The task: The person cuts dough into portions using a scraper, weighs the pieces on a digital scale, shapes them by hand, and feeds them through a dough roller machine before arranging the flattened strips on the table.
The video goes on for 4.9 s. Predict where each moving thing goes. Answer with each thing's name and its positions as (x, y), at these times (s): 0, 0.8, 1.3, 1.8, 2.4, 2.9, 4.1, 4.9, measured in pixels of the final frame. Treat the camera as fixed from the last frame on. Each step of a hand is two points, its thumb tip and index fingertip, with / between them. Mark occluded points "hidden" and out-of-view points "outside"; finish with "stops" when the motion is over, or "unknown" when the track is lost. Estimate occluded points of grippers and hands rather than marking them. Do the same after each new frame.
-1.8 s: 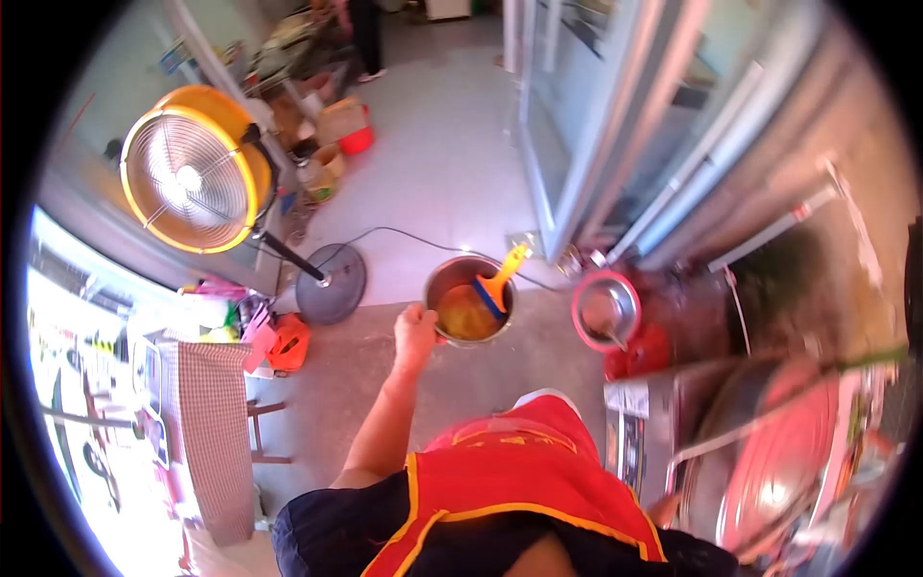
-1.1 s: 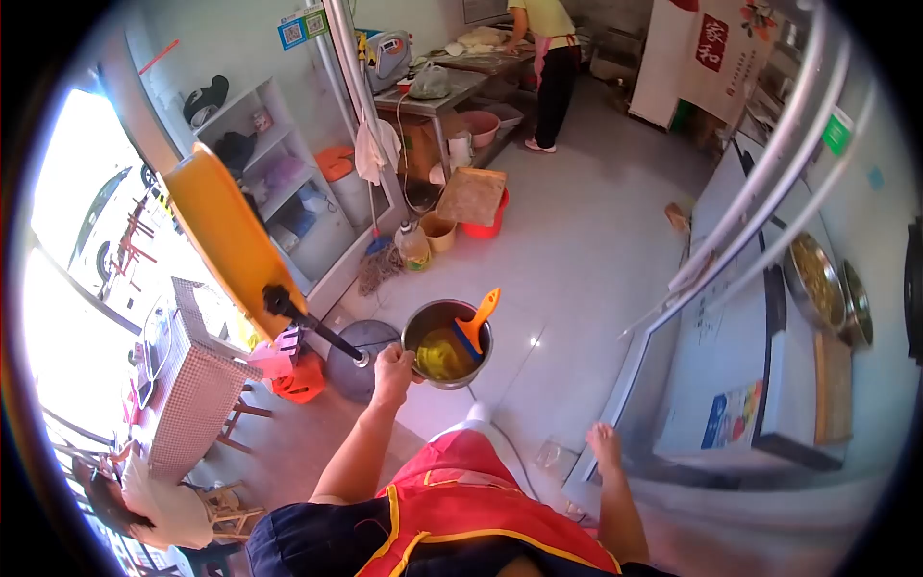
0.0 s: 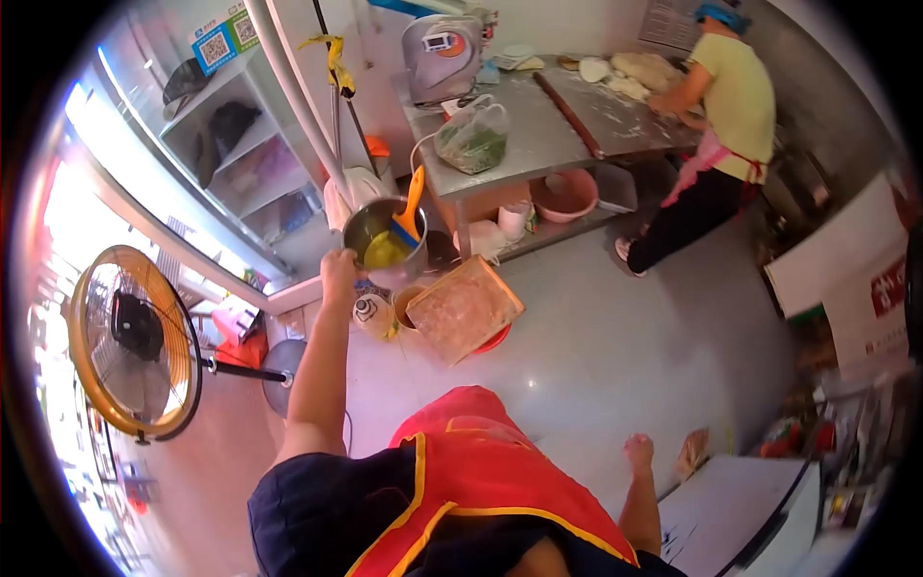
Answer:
metal oil bowl with orange brush: (385, 239) (420, 101) (419, 104) (439, 88) stops
long wooden rolling pin: (568, 114) (568, 114) (568, 114) (562, 115) (508, 131) (483, 139) stops
white and red digital scale: (516, 56) (516, 56) (516, 56) (516, 56) (516, 56) (516, 56) (541, 103) (539, 94)
left hand: (352, 254)/(357, 256) (411, 108)/(412, 111) (413, 114)/(414, 116) (431, 103)/(425, 109) (547, 138)/(537, 143) (532, 113)/(522, 107) (527, 108)/(513, 109) (534, 102)/(516, 103)
right hand: (631, 438)/(626, 442) (672, 277)/(674, 283) (607, 133)/(609, 131) (560, 112)/(567, 119) (552, 115)/(550, 119) (540, 73)/(539, 76) (563, 98)/(564, 104) (570, 55)/(570, 52)

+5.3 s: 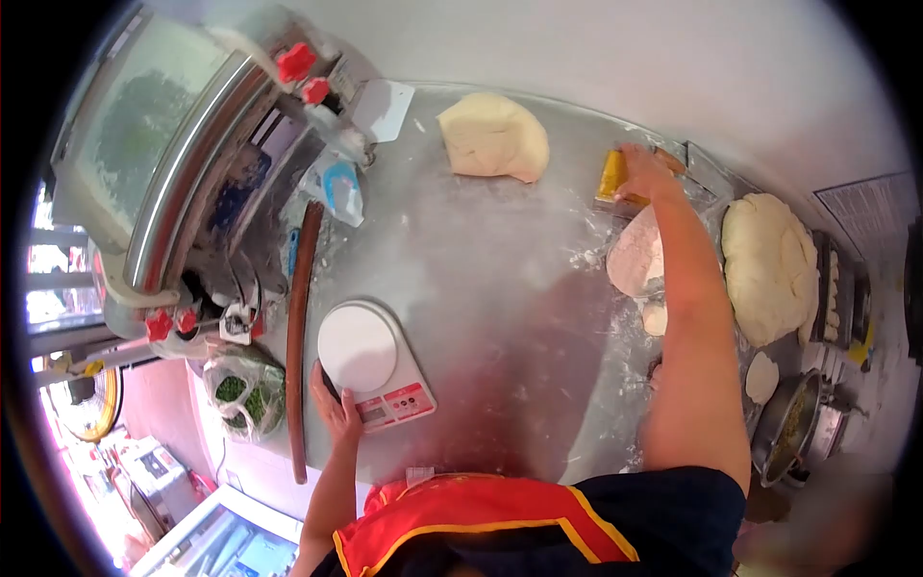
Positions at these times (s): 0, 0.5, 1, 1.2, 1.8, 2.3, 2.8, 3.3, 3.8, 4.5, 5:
yellow dough scraper: (619, 179) (634, 142) (531, 398) (531, 402) (542, 395) (574, 272) (523, 191) (469, 157) (507, 403) (571, 473) (589, 453)
large lump of pale dough: (493, 137) (493, 137) (493, 137) (493, 137) (493, 137) (493, 137) (495, 132) (474, 111) (522, 351) (502, 427) (505, 435)
left hand: (346, 388)/(319, 363) (346, 389)/(318, 366) (377, 402)/(325, 388) (394, 404)/(331, 393) (397, 397)/(334, 381) (443, 299)/(395, 251) (492, 118)/(460, 88) (477, 94)/(465, 83) (518, 381)/(516, 291) (521, 415)/(526, 354) (539, 431)/(554, 406)
right hand: (621, 197)/(621, 148) (632, 126)/(639, 111) (513, 367)/(527, 351) (514, 374)/(530, 358) (531, 374)/(543, 344) (584, 265)/(600, 252) (537, 177)/(554, 169) (484, 126)/(501, 120) (527, 363)/(556, 336) (584, 480)/(604, 466) (593, 453)/(616, 435)

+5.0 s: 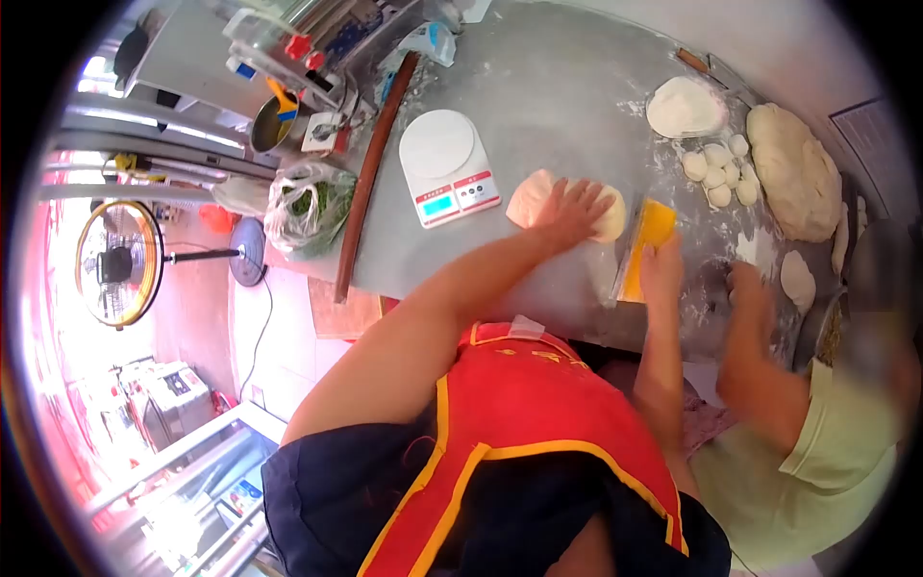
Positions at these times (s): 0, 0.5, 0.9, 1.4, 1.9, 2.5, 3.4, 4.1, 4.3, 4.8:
yellow dough scraper: (645, 251) (640, 244) (554, 224) (544, 226) (536, 191) (537, 204) (555, 238) (535, 219) stops
small dough piece: hidden hidden hidden hidden (509, 199) (409, 137) (420, 150) stops
left hand: (595, 234)/(610, 198) (543, 225)/(547, 179) (524, 231)/(516, 184) (532, 231)/(525, 187) (516, 218)/(511, 186) (454, 167)/(446, 142) (546, 237)/(534, 228) (479, 162)/(481, 154) (455, 127)/(461, 120) (468, 134)/(456, 132)
right hand: (649, 246)/(669, 233) (634, 259)/(666, 238) (559, 242)/(590, 192) (548, 240)/(577, 188) (537, 207)/(556, 154) (544, 208)/(561, 157) (579, 270)/(579, 217) (557, 248)/(551, 199) stops

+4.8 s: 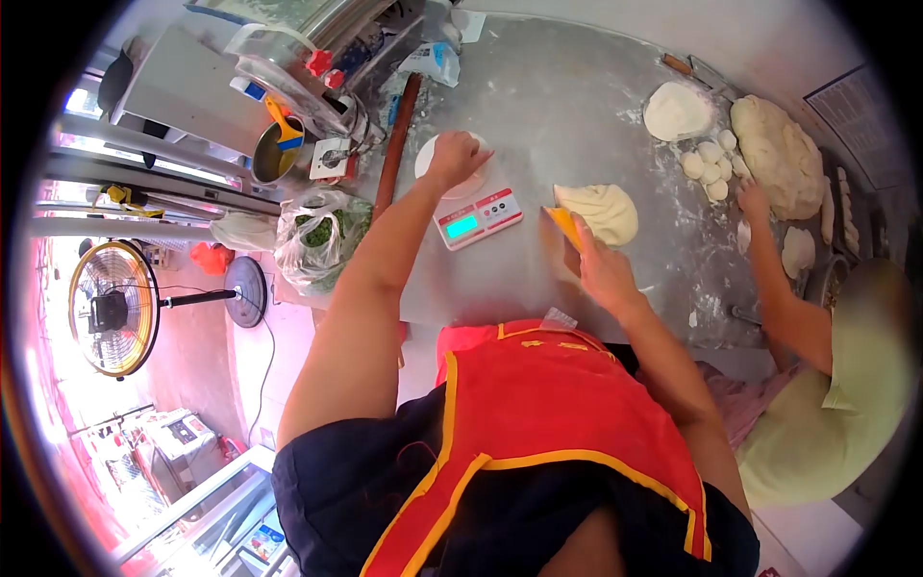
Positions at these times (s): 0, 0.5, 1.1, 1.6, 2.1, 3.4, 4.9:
yellow dough scraper: (564, 228) (564, 230) (563, 232) (592, 235) (575, 238) (573, 234) (661, 247)
left hand: (487, 153)/(474, 152) (447, 153)/(443, 134) (464, 162)/(439, 141) (555, 195)/(556, 181) (550, 203)/(546, 199) (477, 142)/(467, 131) (530, 182)/(524, 163)
right hand: (587, 256)/(580, 215) (586, 257)/(579, 217) (583, 257)/(578, 217) (604, 241)/(632, 192) (571, 231)/(599, 187) (571, 238)/(597, 190) (666, 260)/(702, 223)

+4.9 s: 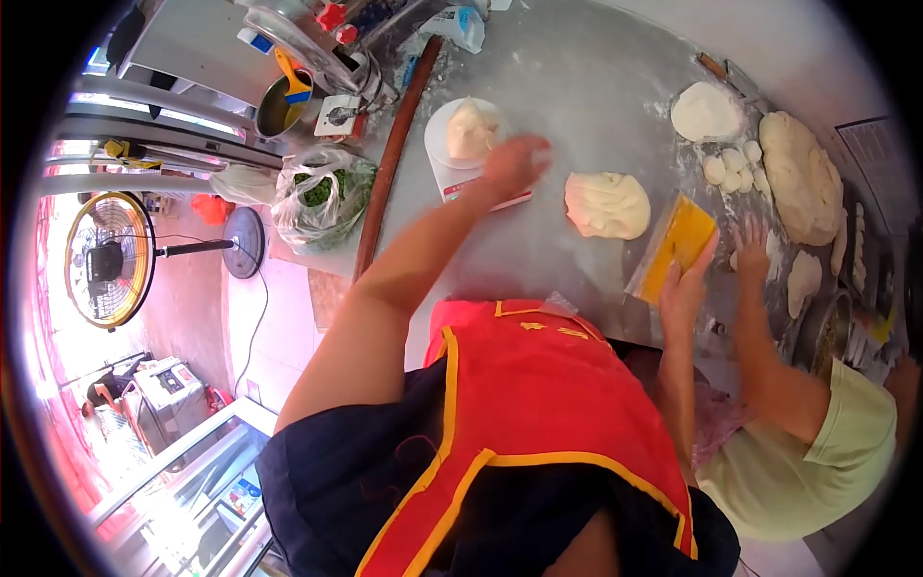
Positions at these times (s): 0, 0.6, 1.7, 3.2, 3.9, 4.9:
yellow dough scraper: (672, 251) (604, 227) (640, 250) (678, 271) (639, 218) (635, 193)
large lump of pale dough: (607, 205) (607, 205) (607, 205) (607, 205) (612, 205) (629, 203)
small dough piece: (470, 131) (470, 131) (470, 131) (525, 68) (534, 73) (534, 73)
left hand: (545, 162)/(541, 142) (566, 199)/(563, 195) (485, 101)/(475, 84) (536, 73)/(537, 58) (598, 219)/(594, 172) (607, 207)/(592, 174)
right hand: (675, 265)/(718, 234) (618, 238)/(649, 195) (655, 261)/(689, 226) (682, 281)/(714, 249) (646, 243)/(672, 198) (635, 229)/(653, 178)

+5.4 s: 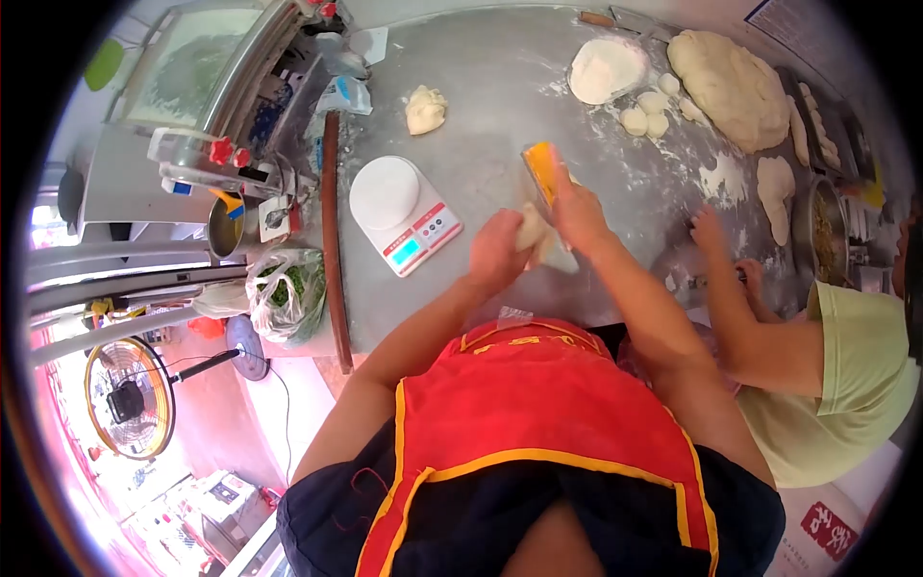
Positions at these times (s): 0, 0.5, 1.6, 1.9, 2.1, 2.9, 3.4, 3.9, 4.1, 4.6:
yellow dough scraper: (542, 176) (527, 226) (498, 230) (558, 231) (576, 241) (596, 245) (608, 257) (531, 243) (516, 233) (513, 225)
large lump of pale dough: (539, 226) (536, 207) (536, 207) (536, 207) (536, 207) (536, 207) (556, 201) (536, 218) stops
small dough piece: hidden (487, 235) (394, 184) (382, 191) stops
small dough wedge: hidden hidden hidden (501, 226) (501, 226) (481, 165) stops
left hand: (533, 232)/(517, 215) (490, 240)/(492, 233) (397, 196)/(396, 190) (376, 193)/(362, 190) (463, 206)/(451, 187) (491, 177)/(474, 150) (540, 189)/(541, 170) (514, 238)/(505, 229) (510, 235)/(502, 227) (365, 160)/(367, 146)
right hand: (554, 199)/(558, 148) (550, 237)/(548, 174) (520, 248)/(512, 195) (572, 243)/(589, 188) (587, 247)/(608, 194) (611, 256)/(639, 208) (620, 268)/(653, 224) (553, 270)/(546, 217) (537, 256)/(526, 206) (531, 244)/(524, 194)

